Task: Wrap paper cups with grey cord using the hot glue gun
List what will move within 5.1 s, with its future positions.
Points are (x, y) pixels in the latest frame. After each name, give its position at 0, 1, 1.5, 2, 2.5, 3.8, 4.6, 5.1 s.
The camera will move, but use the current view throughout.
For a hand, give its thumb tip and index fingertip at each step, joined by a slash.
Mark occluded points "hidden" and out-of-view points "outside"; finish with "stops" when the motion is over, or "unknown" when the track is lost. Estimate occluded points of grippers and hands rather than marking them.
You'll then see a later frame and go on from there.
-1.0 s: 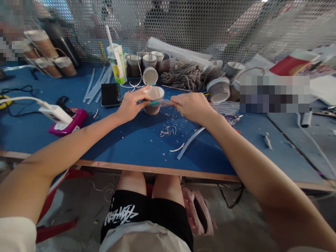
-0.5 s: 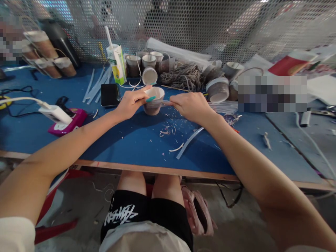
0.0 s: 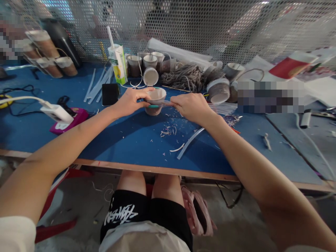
paper cup wrapped in grey cord: (155, 102) (157, 105) (158, 103) (153, 95) (143, 86) (136, 86) (138, 91) (138, 95)
sheer white ribbon strip: (165, 104) (162, 107) (163, 103) (159, 94) (148, 74) (144, 71) (147, 82) (146, 89)
left hand: (158, 109)/(156, 109) (164, 120)/(156, 94) (165, 116)/(159, 95) (156, 114)/(162, 95) (152, 102)/(161, 84) (132, 91)/(155, 91) (130, 94)/(156, 99) (131, 97)/(159, 105)
right hand: (178, 105)/(178, 109) (173, 109)/(178, 117) (174, 103)/(181, 117) (167, 92)/(179, 108) (153, 71)/(174, 91) (157, 72)/(168, 92) (151, 98)/(164, 89) (151, 105)/(150, 100)

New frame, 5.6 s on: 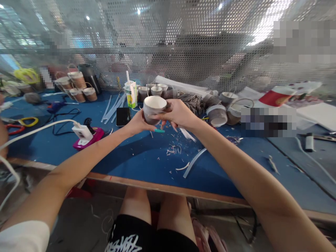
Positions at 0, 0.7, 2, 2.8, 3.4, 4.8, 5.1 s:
paper cup wrapped in grey cord: (154, 111) (152, 112) (149, 117) (147, 121) (154, 112) (150, 115) (149, 115)
sheer white ribbon strip: (159, 114) (159, 107) (155, 109) (153, 116) (159, 112) (155, 107) (162, 99)
left hand: (164, 133)/(162, 116) (162, 127)/(163, 119) (147, 131)/(166, 125) (142, 131)/(160, 132) (155, 130)/(163, 106) (158, 122)/(155, 107) (157, 119)/(154, 105)
right hand: (153, 121)/(160, 113) (164, 113)/(180, 116) (156, 115)/(174, 117) (151, 124)/(156, 123) (155, 119)/(165, 117) (160, 106)/(172, 113) unknown

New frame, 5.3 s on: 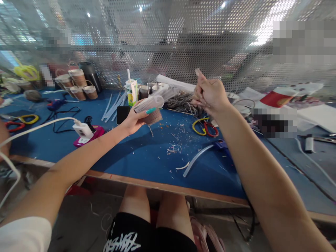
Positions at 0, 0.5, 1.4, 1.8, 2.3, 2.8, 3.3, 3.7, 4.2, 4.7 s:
sheer white ribbon strip: (163, 96) (152, 88) (159, 98) (156, 98) (159, 100) (156, 96) (148, 92) (160, 101) (160, 109) (159, 107)
left hand: (157, 115)/(155, 102) (153, 110)/(153, 105) (158, 115)/(155, 107) (156, 114)/(156, 108) (158, 116)/(157, 108) (155, 114)/(156, 110) (153, 112)/(153, 110) (159, 118)/(156, 111) (164, 123)/(157, 112) (161, 122)/(156, 108)
right hand: (202, 71)/(210, 95) (186, 99)/(191, 87) unknown

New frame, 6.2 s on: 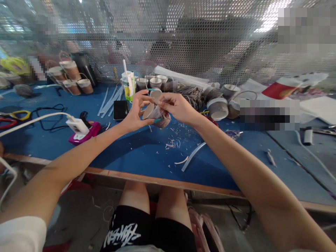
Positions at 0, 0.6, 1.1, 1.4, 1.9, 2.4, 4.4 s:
paper cup wrapped in grey cord: (158, 115) (160, 115) (161, 117) (162, 118) (162, 119) (159, 125) (152, 117)
sheer white ribbon strip: (156, 111) (155, 109) (156, 109) (156, 109) (158, 110) (156, 114) (148, 106)
left hand: (162, 127)/(156, 93) (162, 123)/(154, 89) (161, 121)/(154, 90) (162, 122)/(150, 85) (163, 122)/(164, 102) (168, 129)/(167, 113) (154, 117)/(158, 96)
right hand: (157, 105)/(165, 111) (156, 105)/(167, 107) (158, 102)/(172, 99) (159, 102)/(173, 101) (165, 96)/(175, 104) (168, 99)/(166, 104) unknown

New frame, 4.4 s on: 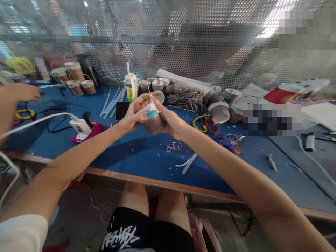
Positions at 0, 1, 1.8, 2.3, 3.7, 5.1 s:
paper cup wrapped in grey cord: (154, 119) (159, 111) (163, 100) (175, 98) (181, 99) (167, 101)
sheer white ribbon strip: (150, 109) (155, 106) (160, 91) (150, 112) (161, 103) (157, 104)
left hand: (156, 120)/(161, 98) (160, 121)/(164, 97) (142, 89)/(147, 102) (148, 92)/(157, 104) (165, 110)/(161, 120) (168, 113)/(161, 124)

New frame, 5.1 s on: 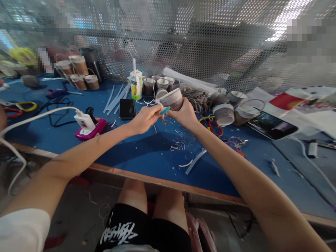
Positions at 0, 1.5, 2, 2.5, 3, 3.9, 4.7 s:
paper cup wrapped in grey cord: (172, 100) (177, 100) (171, 101) (166, 103) (170, 104) (170, 105) (170, 109)
sheer white ribbon strip: (163, 103) (164, 109) (163, 109) (160, 111) (163, 112) (163, 113) (161, 116)
left hand: (175, 112)/(167, 123) (165, 120)/(167, 124) (166, 119)/(164, 123) (163, 119)/(165, 120) (161, 120)/(166, 121) (166, 124)/(168, 125) (162, 120)/(155, 120)
right hand: (168, 114)/(178, 104) (176, 115)/(179, 107) (172, 118)/(177, 102) (170, 123)/(171, 97) (172, 123)/(177, 108) (171, 123)/(175, 110) (172, 133)/(170, 124)

